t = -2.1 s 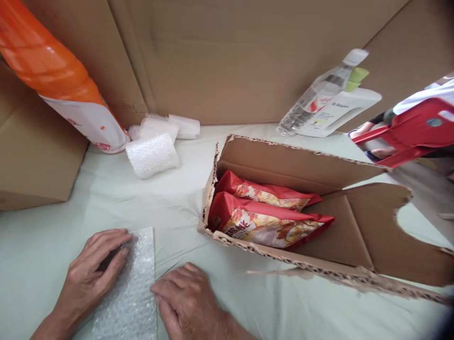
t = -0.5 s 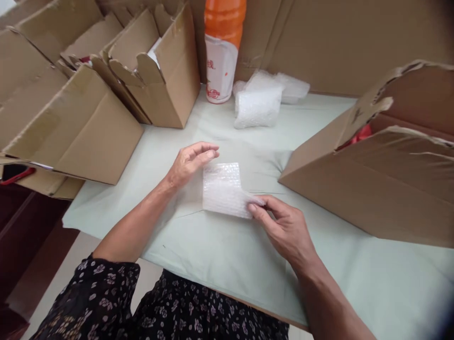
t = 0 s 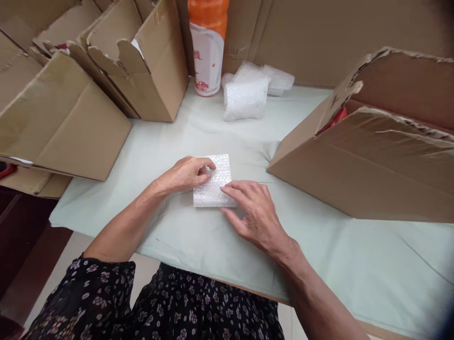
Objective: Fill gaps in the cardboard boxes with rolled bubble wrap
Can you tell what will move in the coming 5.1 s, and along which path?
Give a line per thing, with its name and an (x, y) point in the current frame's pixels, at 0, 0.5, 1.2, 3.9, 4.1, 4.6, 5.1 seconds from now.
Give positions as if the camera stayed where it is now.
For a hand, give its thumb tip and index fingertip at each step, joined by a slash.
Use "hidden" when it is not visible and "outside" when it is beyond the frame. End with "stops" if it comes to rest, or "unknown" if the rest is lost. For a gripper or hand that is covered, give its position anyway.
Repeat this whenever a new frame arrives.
small bubble wrap sheet: (214, 181) (226, 202) (230, 233) hidden (386, 194) hidden hidden
open cardboard box with red snack bags: (369, 146) (369, 146) (369, 146) hidden outside (98, 141) (100, 131)
left hand: (206, 175)/(214, 172) (212, 220)/(223, 215) (219, 240)/(225, 229) (343, 218)/(344, 158) (266, 224)/(259, 177) (136, 207)/(100, 188) (144, 199)/(122, 184)
right hand: (223, 203)/(217, 189) (237, 216)/(233, 222) (247, 240)/(239, 229) unknown

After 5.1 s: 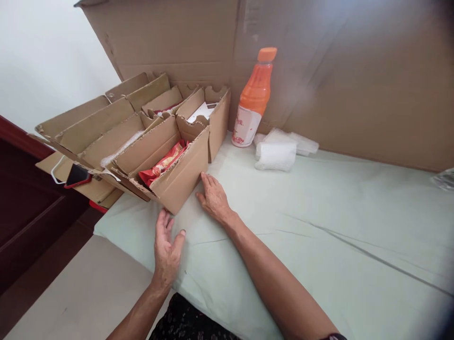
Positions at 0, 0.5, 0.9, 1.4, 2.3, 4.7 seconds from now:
left hand: (181, 227)/(165, 208) (197, 248)/(201, 232) (196, 249)/(200, 237) (196, 259)/(200, 241) (199, 261)/(205, 248) (226, 225)/(227, 221)
right hand: (199, 193)/(201, 173) (199, 227)/(198, 209) (194, 271)/(196, 244) (198, 275)/(195, 251) (203, 268)/(199, 253) unknown

